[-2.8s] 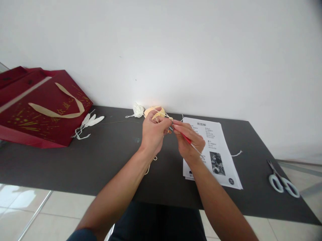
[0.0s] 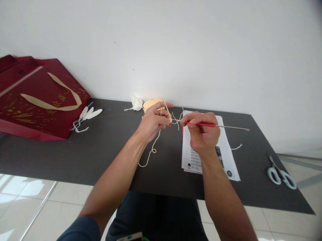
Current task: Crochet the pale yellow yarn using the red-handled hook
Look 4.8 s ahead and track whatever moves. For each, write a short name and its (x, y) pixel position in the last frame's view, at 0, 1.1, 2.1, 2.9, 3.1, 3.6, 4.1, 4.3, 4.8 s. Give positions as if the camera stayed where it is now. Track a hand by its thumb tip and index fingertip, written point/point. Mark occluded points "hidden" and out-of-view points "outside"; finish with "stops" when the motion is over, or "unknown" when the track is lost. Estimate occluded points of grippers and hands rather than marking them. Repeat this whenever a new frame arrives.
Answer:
red-handled crochet hook: (205, 125) (199, 114) (204, 117) (200, 113) (200, 113) (203, 115) (195, 113) (197, 113) (203, 121)
pale yellow yarn crochet piece: (170, 120) (169, 114) stops
left hand: (171, 123)/(172, 107) (172, 116)/(167, 97) (171, 116)/(167, 97) (173, 115)/(167, 96) (174, 114)/(165, 89) (174, 112)/(159, 84) (174, 115)/(170, 96) (174, 116)/(166, 90) (171, 114)/(158, 85)
right hand: (188, 122)/(192, 123) (193, 111)/(193, 112) (193, 115)/(196, 114) (194, 110)/(194, 112) (194, 110)/(195, 113) (194, 112)/(196, 112) (191, 108)/(190, 111) (192, 108)/(191, 112) (190, 117)/(195, 116)

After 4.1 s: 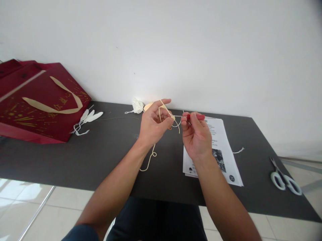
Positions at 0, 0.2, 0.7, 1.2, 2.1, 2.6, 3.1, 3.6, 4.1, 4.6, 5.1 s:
red-handled crochet hook: (197, 117) (198, 117) (205, 125) (190, 134) (185, 135) (203, 120) (204, 125) (208, 122) (199, 119) (197, 119) (196, 118)
pale yellow yarn crochet piece: (173, 118) (173, 119) (171, 118) (171, 118) (168, 114) (172, 116) (172, 123) (172, 129) (170, 124) (170, 118) (172, 117)
left hand: (176, 119)/(171, 99) (175, 120)/(167, 94) (173, 118)/(159, 89) (170, 117)/(153, 89) (169, 113)/(149, 93) (174, 118)/(157, 96) (174, 123)/(160, 91) (171, 129)/(176, 100) (172, 126)/(174, 103) (173, 120)/(171, 106) (176, 118)/(163, 92)
right hand: (192, 112)/(191, 115) (193, 112)/(192, 116) (191, 121)/(196, 120) (179, 130)/(182, 127) (174, 130)/(176, 124) (192, 118)/(195, 117) (188, 124)/(193, 122) (198, 123)/(200, 122) (190, 118)/(192, 118) (190, 114)/(191, 116) (192, 112)/(191, 115)

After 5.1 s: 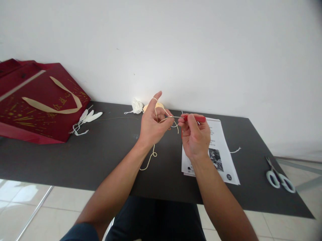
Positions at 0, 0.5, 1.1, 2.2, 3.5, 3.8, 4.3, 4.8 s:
red-handled crochet hook: (195, 118) (195, 118) (198, 118) (199, 126) (195, 119) (192, 120) (191, 122) (189, 122)
pale yellow yarn crochet piece: (172, 118) (171, 118) (170, 120) (163, 132) (166, 132) (170, 123) (171, 119) (172, 119)
left hand: (175, 118)/(162, 93) (175, 119)/(164, 94) (174, 122)/(166, 96) (163, 136)/(183, 121) (166, 136)/(179, 119) (171, 124)/(170, 113) (174, 120)/(175, 111) (180, 120)/(156, 92)
right hand: (190, 113)/(189, 116) (191, 113)/(190, 116) (191, 117)/(193, 117) (190, 128)/(192, 127) (190, 120)/(189, 121) (188, 114)/(186, 118) (187, 115)/(186, 118) (185, 115)/(183, 118)

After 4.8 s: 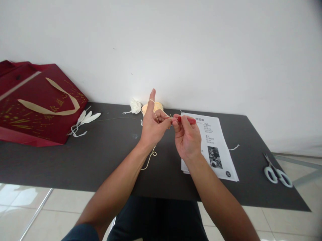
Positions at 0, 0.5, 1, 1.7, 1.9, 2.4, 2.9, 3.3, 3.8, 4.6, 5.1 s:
red-handled crochet hook: (188, 120) (189, 117) (189, 118) (189, 118) (189, 119) (187, 118) (186, 118) (188, 118) (187, 117) (185, 119) (176, 113)
pale yellow yarn crochet piece: (171, 118) (171, 117) (172, 118) (171, 118) (171, 118) (170, 118) (170, 118) (171, 119) (171, 120) (171, 120) (163, 122)
left hand: (178, 118)/(155, 91) (174, 118)/(166, 99) (173, 123)/(167, 99) (174, 119)/(163, 98) (174, 121)/(166, 101) (172, 120)/(169, 101) (171, 120)/(173, 110) (177, 120)/(153, 93) (173, 123)/(149, 96) (176, 118)/(174, 118) (168, 113)/(165, 115)
right hand: (183, 113)/(182, 117) (185, 112)/(184, 115) (186, 113)/(184, 115) (184, 113)/(184, 116) (184, 114)/(184, 117) (183, 114)/(183, 117) (184, 113)/(184, 117) (183, 113)/(183, 116) (181, 114)/(182, 117) (181, 114)/(181, 117) (159, 131)/(159, 132)

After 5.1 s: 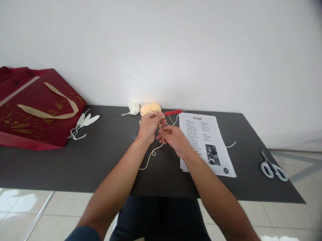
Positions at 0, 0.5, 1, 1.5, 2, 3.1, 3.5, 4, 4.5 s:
red-handled crochet hook: (173, 112) (172, 113) (177, 126) (176, 148) (179, 126) (182, 118) stops
pale yellow yarn crochet piece: (160, 123) (159, 123) (166, 124) (168, 132) (166, 122) (168, 117) stops
left hand: (166, 113)/(163, 115) (165, 113)/(162, 115) (170, 121)/(167, 123) (172, 136)/(169, 137) (171, 119)/(169, 116) (170, 118)/(164, 102) (171, 120)/(167, 103) (171, 120)/(170, 106) (172, 118)/(164, 101)
right hand: (157, 131)/(158, 132) (154, 135)/(156, 139) (172, 120)/(169, 114) (169, 123)/(167, 123) (168, 123)/(170, 116) (178, 114)/(179, 115) stops

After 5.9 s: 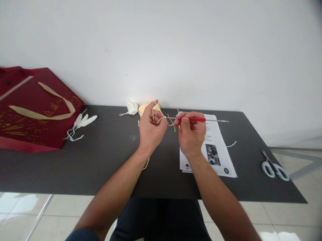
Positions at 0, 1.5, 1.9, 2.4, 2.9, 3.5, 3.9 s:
red-handled crochet hook: (195, 119) (186, 129) (184, 131) (185, 131) (191, 124) (199, 113) (191, 113)
pale yellow yarn crochet piece: (166, 118) (165, 117) (165, 117) (165, 117) (165, 118) (172, 125) (171, 123)
left hand: (166, 119)/(159, 101) (167, 116)/(156, 102) (167, 116)/(157, 103) (166, 116)/(156, 102) (164, 119)/(160, 103) (172, 129)/(176, 111) (173, 125)/(172, 108)
right hand: (183, 117)/(187, 117) (174, 126)/(176, 122) (173, 127)/(173, 122) (173, 127)/(174, 122) (179, 120)/(179, 118) (192, 110)/(191, 115) (190, 109)/(187, 114)

